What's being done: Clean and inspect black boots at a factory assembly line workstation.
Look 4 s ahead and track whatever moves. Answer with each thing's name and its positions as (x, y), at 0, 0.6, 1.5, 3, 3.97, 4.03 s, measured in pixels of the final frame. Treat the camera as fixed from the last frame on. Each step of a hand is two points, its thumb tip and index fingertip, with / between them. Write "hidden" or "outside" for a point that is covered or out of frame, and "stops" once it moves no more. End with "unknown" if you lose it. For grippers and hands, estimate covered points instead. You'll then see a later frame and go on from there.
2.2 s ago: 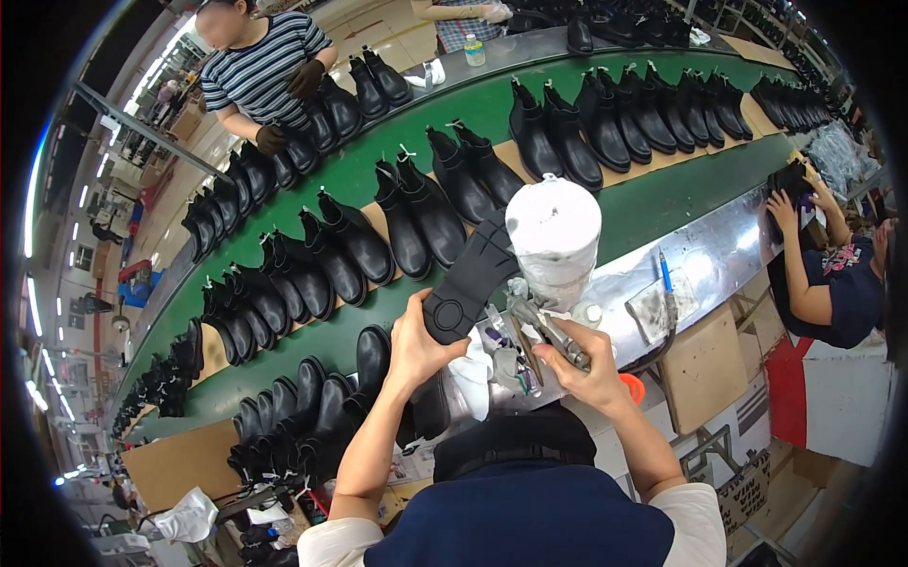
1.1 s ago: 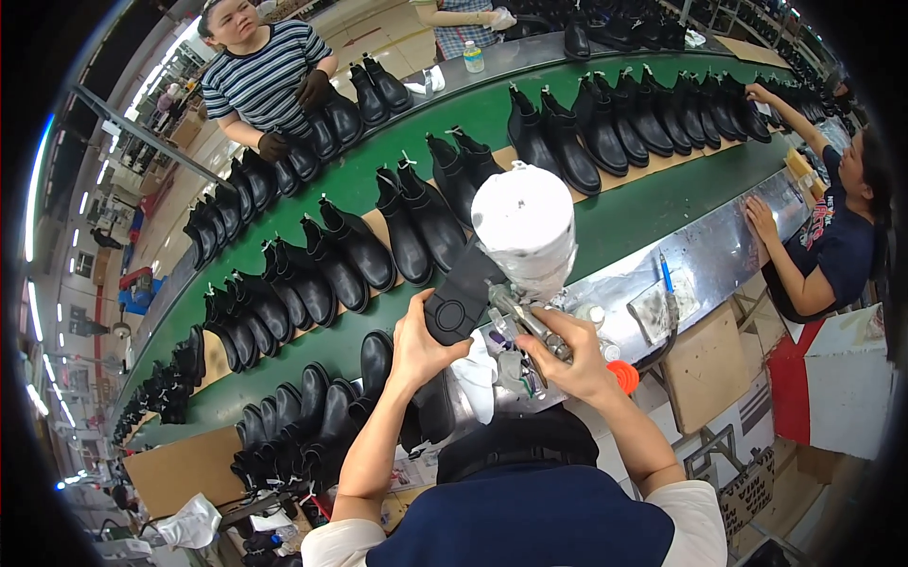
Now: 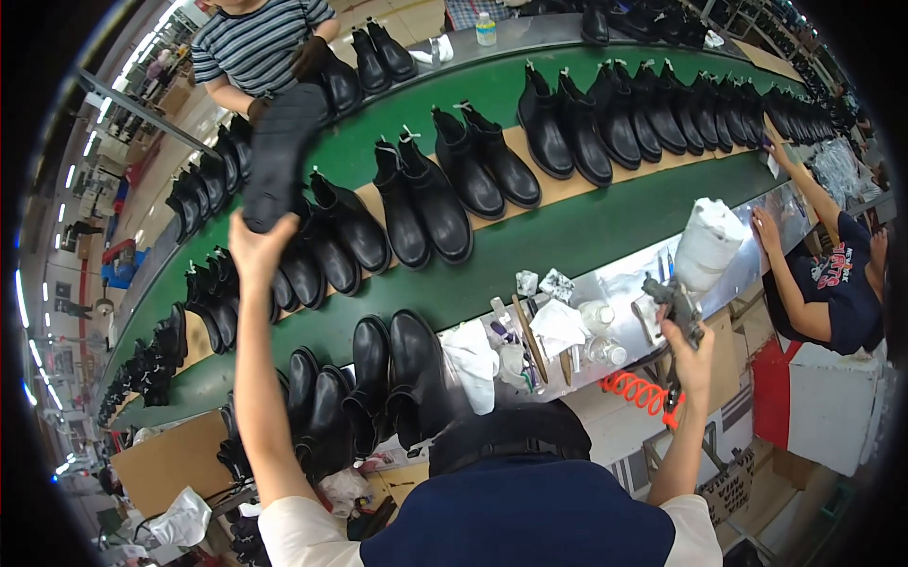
black ankle boot: (281, 156) (223, 181) hidden hidden hidden hidden
spray gun with white cup: (695, 269) (646, 265) stops
black ankle boot: (369, 376) (369, 376) (369, 376) (311, 425) (337, 431) (337, 425)
left hand: (293, 219)/(257, 207) (245, 203)/(227, 226) (368, 330)/(345, 320) (303, 373)/(352, 363) (305, 379)/(356, 338) (298, 369)/(340, 337)
right hand: (664, 324)/(664, 315) (638, 303)/(639, 299) (419, 354)/(439, 351) (407, 366)/(396, 375) (401, 370)/(404, 374) (451, 337)/(458, 330)

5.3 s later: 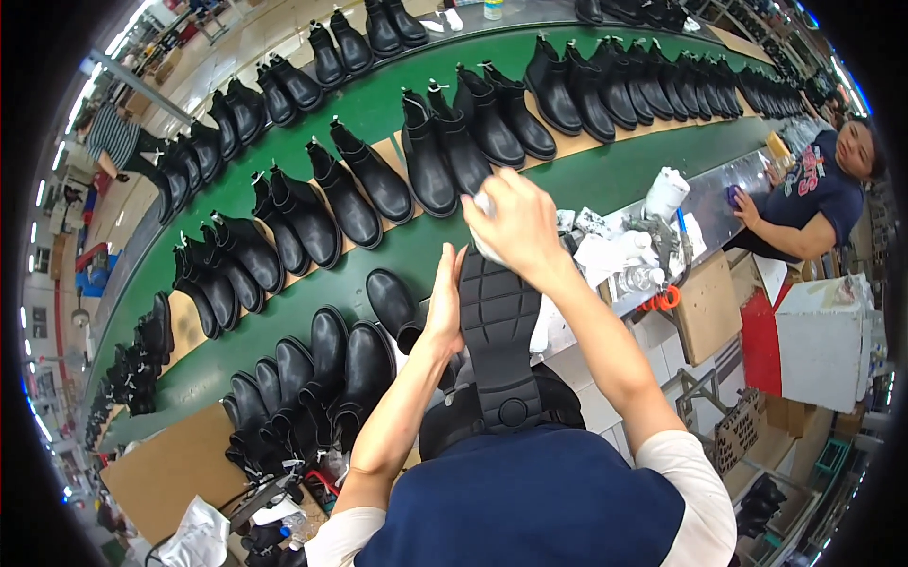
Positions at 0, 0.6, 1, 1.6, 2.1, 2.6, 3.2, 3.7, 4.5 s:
black ankle boot: (499, 333) (452, 314) (465, 302) (465, 322) (465, 322) (465, 322) (465, 322) (465, 322) (455, 307)
black ankle boot: (397, 308) (397, 308) (427, 340) (381, 333) (400, 345) (427, 349) (395, 343) (415, 326) (402, 308)
crumpled grey-white rag: (485, 227) (549, 248) (555, 310) (521, 323) (488, 333) (378, 279) (450, 289) (555, 317) hidden
left hand: (443, 246)/(486, 250) (414, 270)/(459, 238) (425, 275)/(383, 249) (384, 348)/(343, 282) (343, 340)/(363, 295) (351, 305)/(395, 284) (366, 348)/(351, 292) (412, 304)/(369, 294) (429, 335)/(421, 326)
right hand: (466, 223)/(487, 225) (526, 230)/(503, 222) (540, 317)/(506, 301) (453, 312)/(479, 277) (460, 336)/(480, 320) (367, 262)/(391, 266) (442, 265)/(459, 272) (546, 314)/(546, 289) (539, 292)/(548, 270)

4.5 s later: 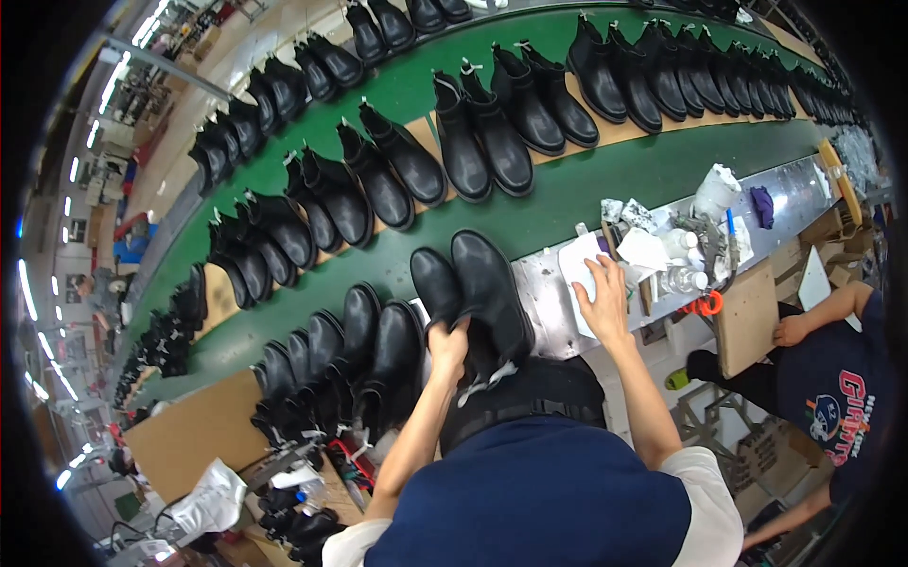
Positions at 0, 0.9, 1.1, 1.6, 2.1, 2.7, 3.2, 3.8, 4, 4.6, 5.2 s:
black ankle boot: (492, 295) (324, 290) (215, 280) (212, 282) (214, 290) hidden hidden hidden hidden hidden hidden
black ankle boot: (438, 291) (277, 245) (177, 263) (185, 279) (194, 290) hidden hidden hidden hidden hidden hidden
black ankle boot: (247, 259) (247, 259) (247, 259) (247, 259) (254, 259) (187, 195) (466, 314) (480, 316) stops
black ankle boot: (228, 268) (228, 268) (228, 268) (228, 268) (240, 267) (222, 207) (514, 307) (526, 307) stops
left hand: (464, 320)/(457, 309) (284, 324)/(277, 304) (187, 305)/(181, 303) (196, 297)/(191, 306) (235, 240)/(231, 244) (188, 257)/(180, 247) (497, 358)/(505, 350) (438, 376)/(449, 365) (475, 310)/(490, 301) (480, 315)/(497, 304) (455, 324)/(473, 310)
right hand: (581, 285)/(592, 262) (535, 301)/(534, 284) (529, 314)/(526, 280) unknown

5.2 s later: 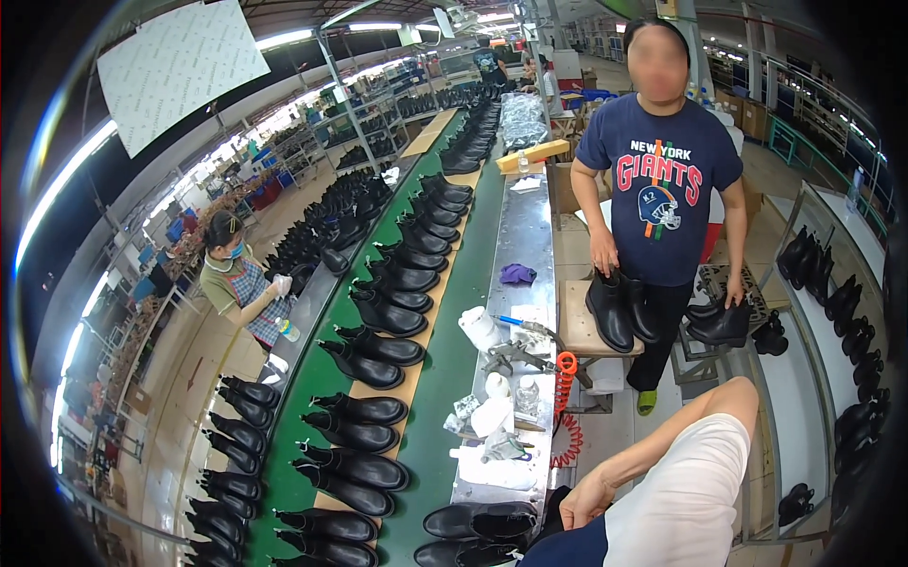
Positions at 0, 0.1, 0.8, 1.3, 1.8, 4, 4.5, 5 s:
black ankle boot: (465, 554) (465, 554) (465, 554) (465, 554) (465, 554) outside outside (418, 565)
black ankle boot: (478, 522) (478, 522) (478, 522) (478, 522) (478, 522) (433, 524) (435, 521) (414, 524)
left hand: outside/(433, 552) outside/(432, 552) outside/(428, 553) outside outside outside outside/(422, 566) outside
right hand: (578, 543)/(581, 548) (577, 539)/(582, 540) (567, 528)/(574, 525) (515, 537)/(522, 533) (469, 476)/(482, 480) (430, 501)/(431, 520) (448, 499)/(448, 524) (424, 495)/(421, 490)

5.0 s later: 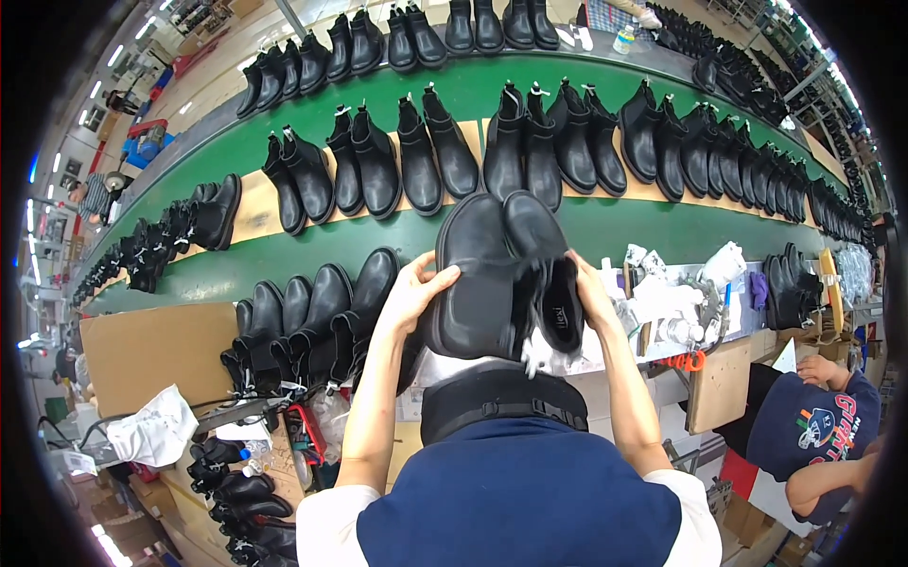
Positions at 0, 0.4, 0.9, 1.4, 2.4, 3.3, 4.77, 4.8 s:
black ankle boot: (475, 281) (473, 230) (478, 241) (456, 301) (468, 263) (489, 264) (491, 236) (492, 238)
black ankle boot: (546, 269) (521, 230) (525, 241) (527, 297) (532, 317) stops
purple-handled tool: hidden hidden hidden hidden hidden (582, 294) (641, 265) (645, 268)
left hand: (454, 272)/(448, 253) (443, 244)/(459, 256) (445, 254)/(460, 270) (434, 304)/(459, 301) (430, 275)/(465, 280) (447, 281)/(485, 283) (448, 252)/(477, 263) (448, 249)/(476, 260)
right hand: (565, 259)/(559, 249) (555, 240)/(536, 247) (557, 249)/(540, 258) (542, 319)/(536, 308) (616, 329)/(621, 324) (534, 305)/(532, 291) (600, 272)/(597, 270) (608, 277)/(605, 276)

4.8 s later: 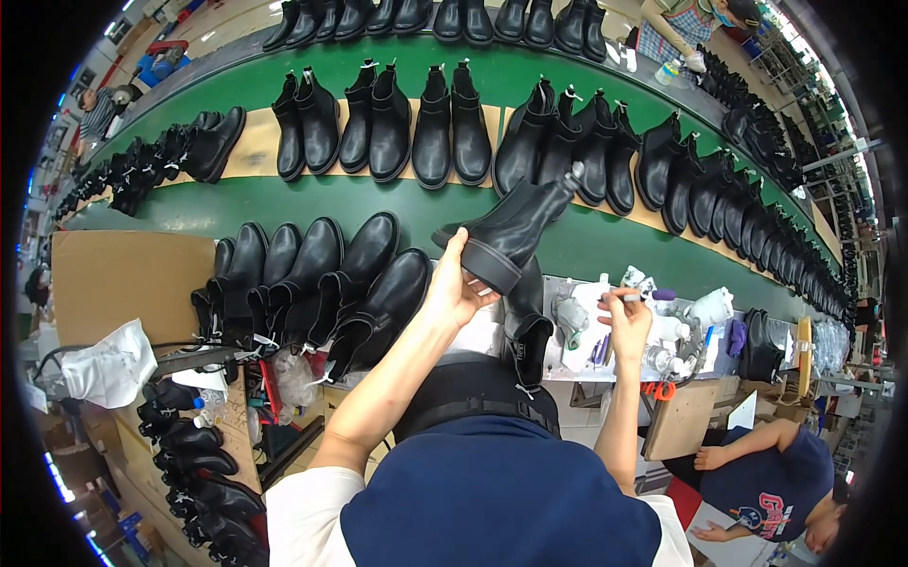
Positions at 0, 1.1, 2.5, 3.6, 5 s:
black ankle boot: (511, 230) (442, 167) (467, 225) (468, 241) (483, 239)
purple-handled tool: (647, 295) (622, 297) (603, 294) stops
white cloth: (585, 337) (585, 337) (585, 337) (585, 337) (623, 327)
left hand: (462, 229)/(485, 248) (410, 212)/(445, 203) (411, 240)/(447, 242) (411, 247)/(440, 259) (428, 236)/(453, 255)
right hand: (610, 296)/(607, 293) (604, 332)/(612, 329) (594, 329)/(599, 329) (589, 316)/(590, 315) (644, 334)/(646, 313)

